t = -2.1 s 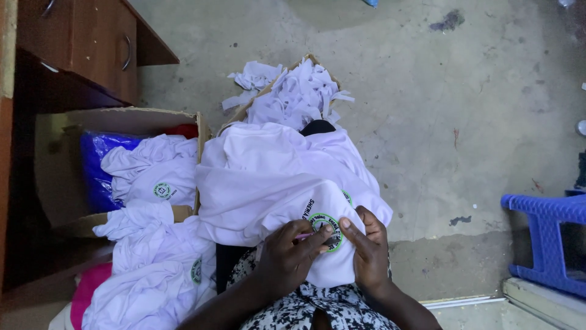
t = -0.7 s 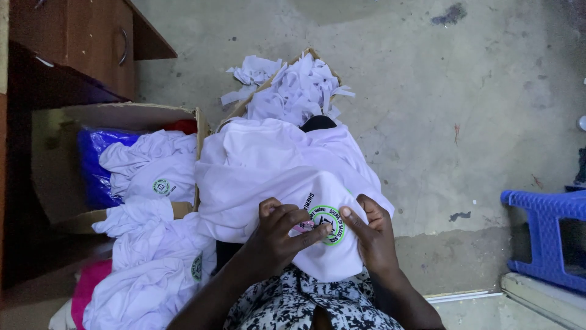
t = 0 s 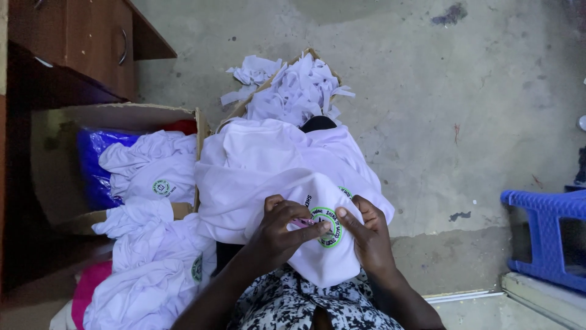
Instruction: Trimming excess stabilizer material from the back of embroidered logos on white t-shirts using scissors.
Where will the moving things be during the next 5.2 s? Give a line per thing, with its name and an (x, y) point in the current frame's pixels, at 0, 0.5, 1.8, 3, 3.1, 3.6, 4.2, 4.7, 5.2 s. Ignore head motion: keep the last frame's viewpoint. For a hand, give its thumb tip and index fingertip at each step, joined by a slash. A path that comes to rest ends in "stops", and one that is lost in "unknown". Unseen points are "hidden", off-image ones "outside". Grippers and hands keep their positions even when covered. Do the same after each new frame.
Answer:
white t-shirt with green logo: (309, 206) (309, 205) (310, 196) (317, 178) stops
small pink thread snips: (311, 224) (311, 225) (311, 239) (309, 228) stops
left hand: (313, 228)/(326, 225) (312, 228)/(325, 224) (315, 248)/(310, 226) (317, 231)/(307, 210) stops
right hand: (337, 209)/(347, 223) (344, 207)/(356, 218) (333, 208)/(333, 206) (340, 205)/(342, 188) (343, 203)/(342, 187) (344, 202)/(343, 183) (341, 202)/(339, 184) (343, 204)/(339, 185) (343, 205)/(343, 183)

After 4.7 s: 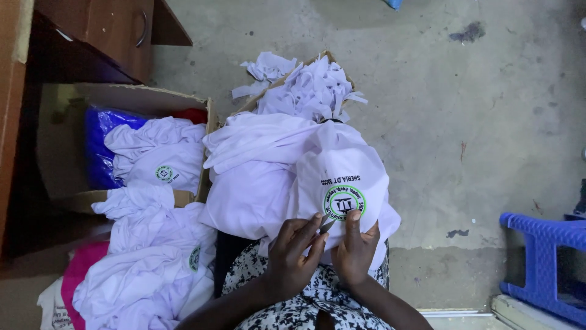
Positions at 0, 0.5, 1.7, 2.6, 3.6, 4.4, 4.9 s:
left hand: (325, 234)/(318, 215) (325, 233)/(318, 214) (321, 233)/(316, 218) (317, 237)/(319, 222) (317, 241)/(321, 224) stops
right hand: (356, 212)/(351, 192) (355, 212)/(355, 190) (361, 218)/(363, 190) (363, 219)/(360, 194) (365, 224)/(359, 199) stops

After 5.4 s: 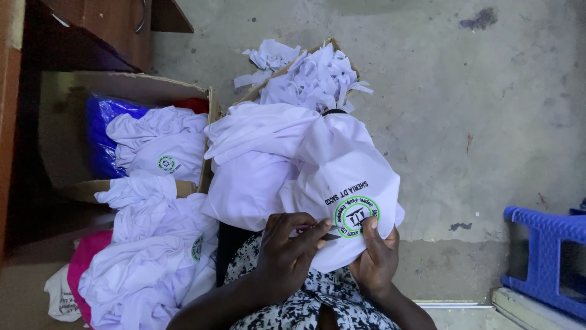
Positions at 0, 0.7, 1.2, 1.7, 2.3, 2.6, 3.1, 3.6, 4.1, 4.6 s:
left hand: (321, 238)/(326, 219) (321, 235)/(326, 220) (325, 235)/(327, 220) (325, 235)/(327, 220) (327, 236)/(328, 221) (326, 231)/(327, 220) (325, 231)/(327, 222) (324, 230)/(327, 221) (318, 227)/(326, 219) (317, 228)/(323, 217)

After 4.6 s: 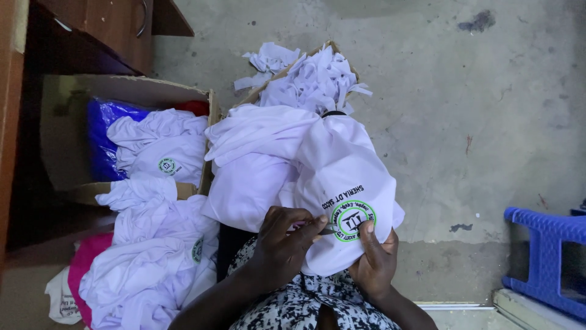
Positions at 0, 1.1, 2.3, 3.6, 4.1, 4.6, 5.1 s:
small pink thread snips: (315, 229) (316, 224) (324, 238) (317, 232) (313, 229) stops
left hand: (317, 229)/(323, 218) (315, 226)/(324, 218) (326, 243)/(329, 221) (322, 236)/(320, 217) (312, 230)/(321, 216) (311, 225)/(319, 216) (310, 230)/(318, 219)
right hand: (367, 223)/(363, 198) (358, 226)/(355, 201) (361, 228)/(355, 211) (369, 224)/(363, 196) (365, 224)/(359, 195) (361, 223)/(353, 195) (359, 226)/(346, 201)

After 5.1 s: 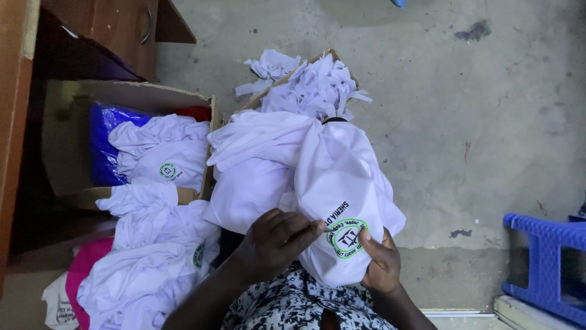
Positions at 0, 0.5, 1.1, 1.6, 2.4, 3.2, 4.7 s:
left hand: (313, 234)/(322, 223) (312, 234)/(321, 222) (310, 232)/(321, 217) (302, 230)/(319, 219) (301, 229)/(316, 219) (298, 228)/(317, 224) (310, 232)/(315, 218)
right hand: (361, 231)/(348, 206) (364, 230)/(349, 203) (346, 240)/(339, 216) (351, 239)/(345, 213) (351, 241)/(343, 218) (350, 241)/(341, 219) (355, 242)/(348, 216)

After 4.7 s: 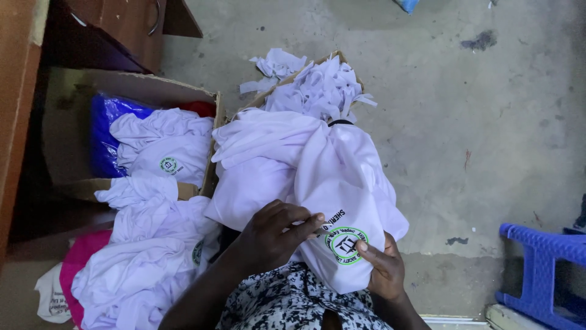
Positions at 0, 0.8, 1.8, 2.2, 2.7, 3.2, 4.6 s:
small pink thread snips: (315, 225) (314, 223) (316, 230) (315, 224) (315, 226) (315, 228) (318, 237)
right hand: (358, 244)/(352, 217) (368, 243)/(361, 207) (368, 247)/(361, 210) (368, 248)/(361, 211) (371, 248)/(363, 211) (372, 248)/(364, 211) (374, 238)/(368, 208)

